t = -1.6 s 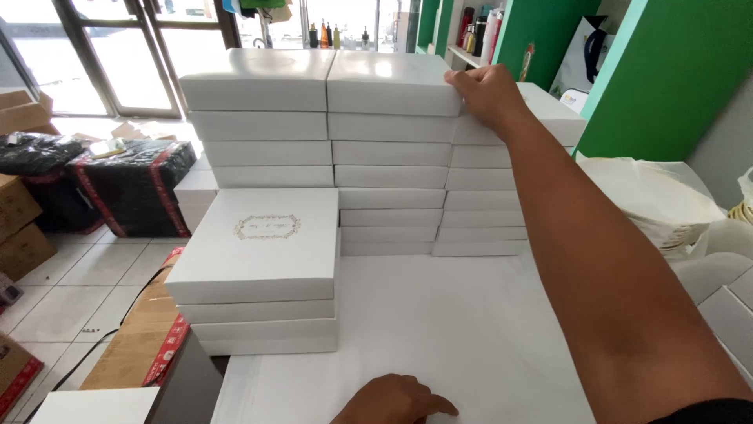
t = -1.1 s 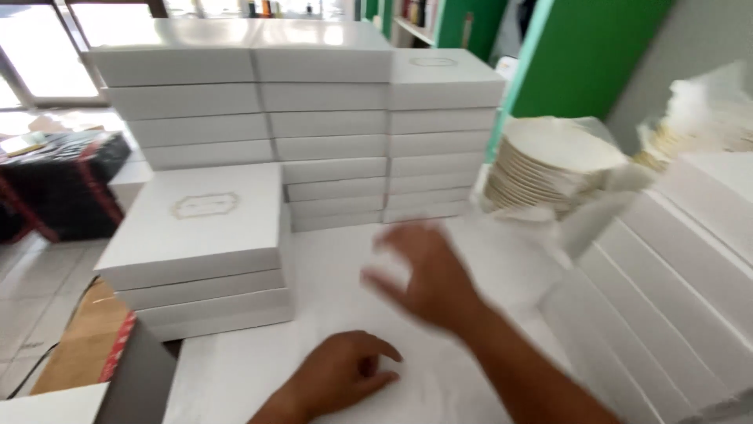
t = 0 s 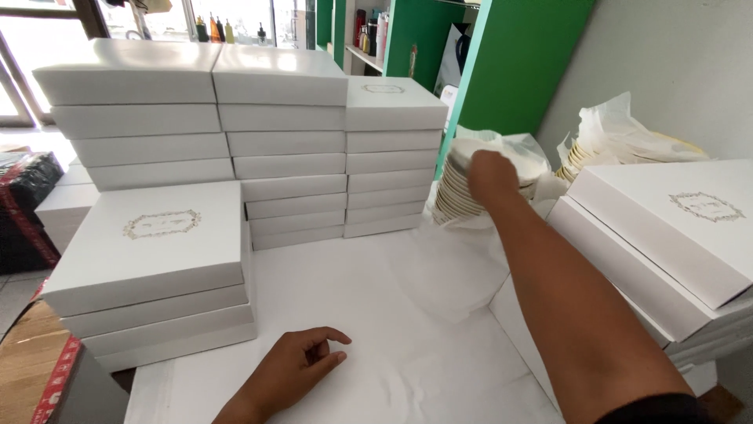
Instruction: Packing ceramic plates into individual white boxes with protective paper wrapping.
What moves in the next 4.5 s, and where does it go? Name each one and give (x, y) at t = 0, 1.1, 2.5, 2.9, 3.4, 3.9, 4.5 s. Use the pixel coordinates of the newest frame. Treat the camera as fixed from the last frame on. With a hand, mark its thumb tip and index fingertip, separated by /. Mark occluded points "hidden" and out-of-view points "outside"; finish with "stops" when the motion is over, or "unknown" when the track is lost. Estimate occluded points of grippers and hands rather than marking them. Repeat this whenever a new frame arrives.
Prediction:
white gold-rimmed ceramic plate: (492, 157) (492, 157) (339, 413) (340, 413) (345, 409) (347, 407) (362, 402)
translucent white paper sheet: (508, 151) (547, 113) hidden hidden hidden hidden hidden
left hand: (340, 355)/(349, 353) (340, 352)/(350, 351) (300, 357)/(319, 316) (304, 360)/(275, 351) (293, 375)/(275, 375) (303, 378)/(267, 370) (311, 353)/(265, 372)
right hand: (479, 177)/(478, 176) (513, 132)/(507, 147) outside (388, 397)/(408, 381) (405, 390)/(422, 397) (389, 375)/(409, 385) (406, 347)/(426, 380)

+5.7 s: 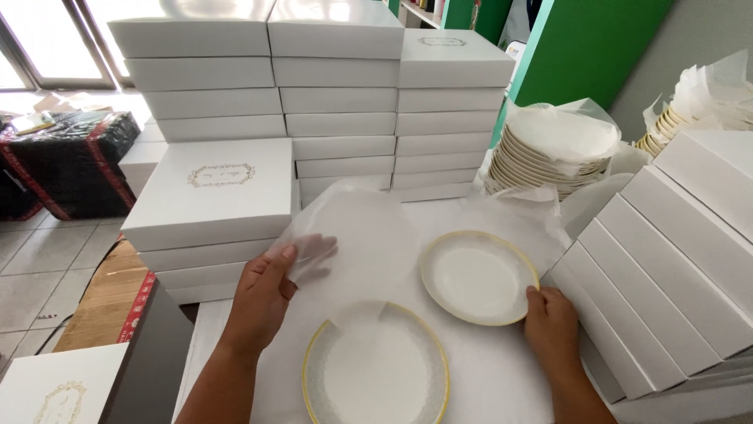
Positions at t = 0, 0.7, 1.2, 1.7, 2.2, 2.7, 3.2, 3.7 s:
white gold-rimmed ceramic plate: (479, 278) (479, 281) (479, 281) (479, 281) (481, 272) (394, 346) (385, 368) (381, 374)
translucent white paper sheet: (347, 241) (403, 339) (376, 380) (385, 377) (386, 393) (386, 393) hidden hidden
left hand: (293, 246)/(325, 235) (356, 341)/(383, 331) outside outside outside outside outside outside
right hand: (534, 290)/(535, 317) (448, 345)/(431, 335) (471, 407)/(445, 390) (531, 345)/(534, 332) (526, 304)/(533, 279) (459, 356)/(448, 310) (450, 369)/(434, 323) (449, 372)/(428, 329)

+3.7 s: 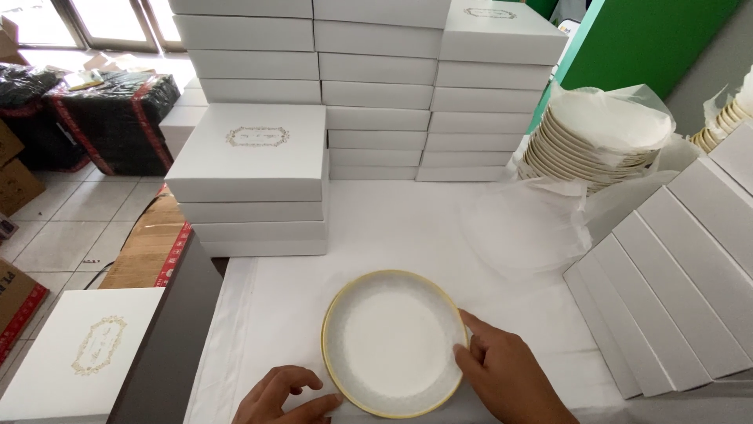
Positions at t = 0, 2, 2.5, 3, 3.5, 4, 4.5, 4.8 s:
white gold-rimmed ceramic plate: (394, 342) hidden hidden (396, 321) stops
white gold-rimmed ceramic plate: (394, 346) hidden hidden (420, 306) hidden hidden hidden hidden
white box with gold emblem: hidden outside outside outside (243, 250) (425, 174) (423, 210) (419, 220)
left hand: (329, 412)/(335, 395) outside outside outside (163, 360)/(133, 326) (400, 191)/(294, 122) (407, 230)/(369, 193) (396, 239)/(362, 209)

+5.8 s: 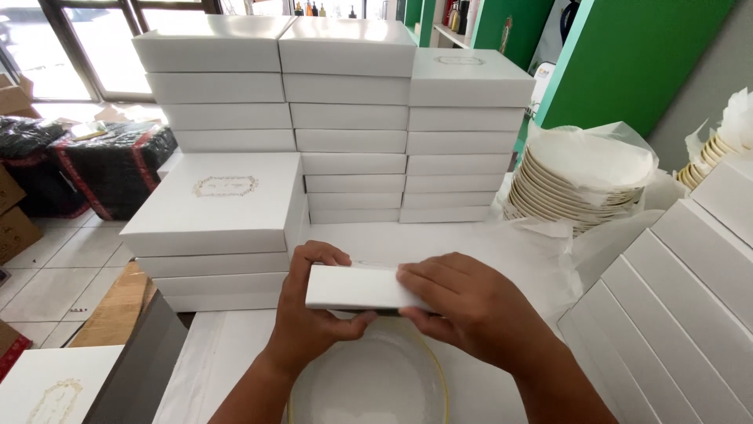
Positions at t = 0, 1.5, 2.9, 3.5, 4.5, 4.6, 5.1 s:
white gold-rimmed ceramic plate: (369, 383) (369, 383) (369, 383) (369, 383) (455, 389) (466, 390) (465, 387)
white box with gold emblem: (371, 290) (381, 260) (405, 254) (409, 267) (411, 269) (411, 276) (438, 280)
left hand: (370, 314)/(335, 267) (320, 259)/(325, 291) (303, 266)/(302, 239) (331, 300)/(360, 280) (351, 318)/(378, 291) (355, 320)/(384, 310) (379, 332)/(391, 329)
right hand: (402, 308)/(401, 279) (427, 259)/(458, 219) (502, 231)/(515, 205) (479, 239)/(440, 226) (526, 377)/(503, 372) (534, 377)/(516, 373) outside/(513, 406)

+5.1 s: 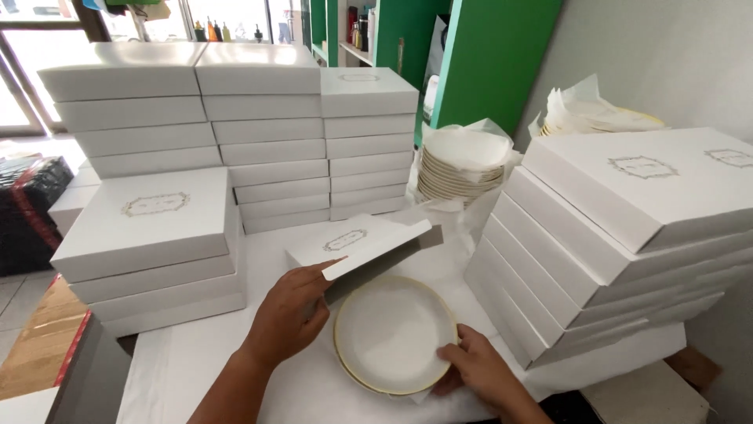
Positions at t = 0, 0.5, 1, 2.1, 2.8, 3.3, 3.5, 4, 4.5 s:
white gold-rimmed ceramic plate: (395, 333) (434, 352) (456, 367) hidden (341, 292) (340, 317) (341, 336) hidden hidden
white gold-rimmed ceramic plate: (394, 338) (421, 347) hidden hidden hidden hidden hidden hidden hidden
white box with gold emblem: (359, 247) (360, 266) (388, 301) (401, 346) (346, 334) (338, 341) (340, 349) (346, 363) (346, 362)
left hand: (319, 300)/(329, 296) (334, 338)/(340, 345) (386, 401)/(396, 380) (364, 379)/(381, 381) (304, 353)/(278, 315) (293, 349)/(262, 316) (262, 320)/(266, 335) (253, 342)/(278, 330) (261, 345)/(281, 332)
right hand: (440, 351)/(434, 341) (469, 364)/(466, 357) (467, 357)/(463, 355) unknown

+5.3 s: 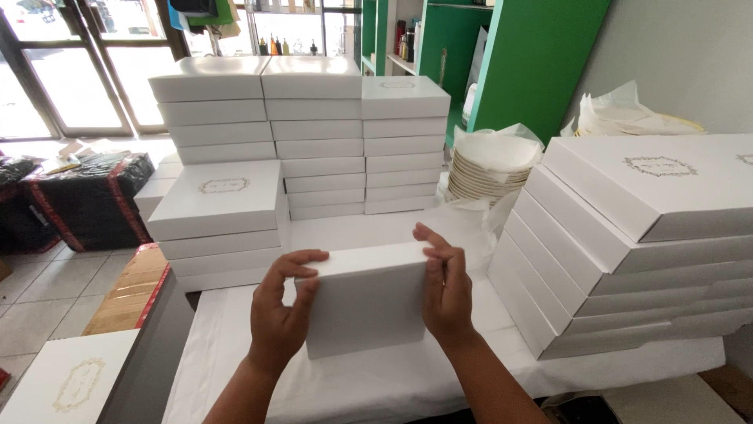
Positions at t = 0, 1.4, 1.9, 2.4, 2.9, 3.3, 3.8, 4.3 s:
white box with gold emblem: (366, 299) (383, 368) (485, 291) outside outside outside outside outside
left hand: (312, 274)/(313, 280) (427, 405)/(410, 358) (533, 398)/(497, 315) (509, 317)/(517, 264) (409, 318)/(425, 303) (407, 329)/(412, 290) (422, 328)/(428, 285) (423, 330)/(430, 290)
right hand: (435, 259)/(425, 256) (451, 407)/(438, 384) (648, 377)/(598, 290) outside outside outside outside (576, 333)/(661, 293)

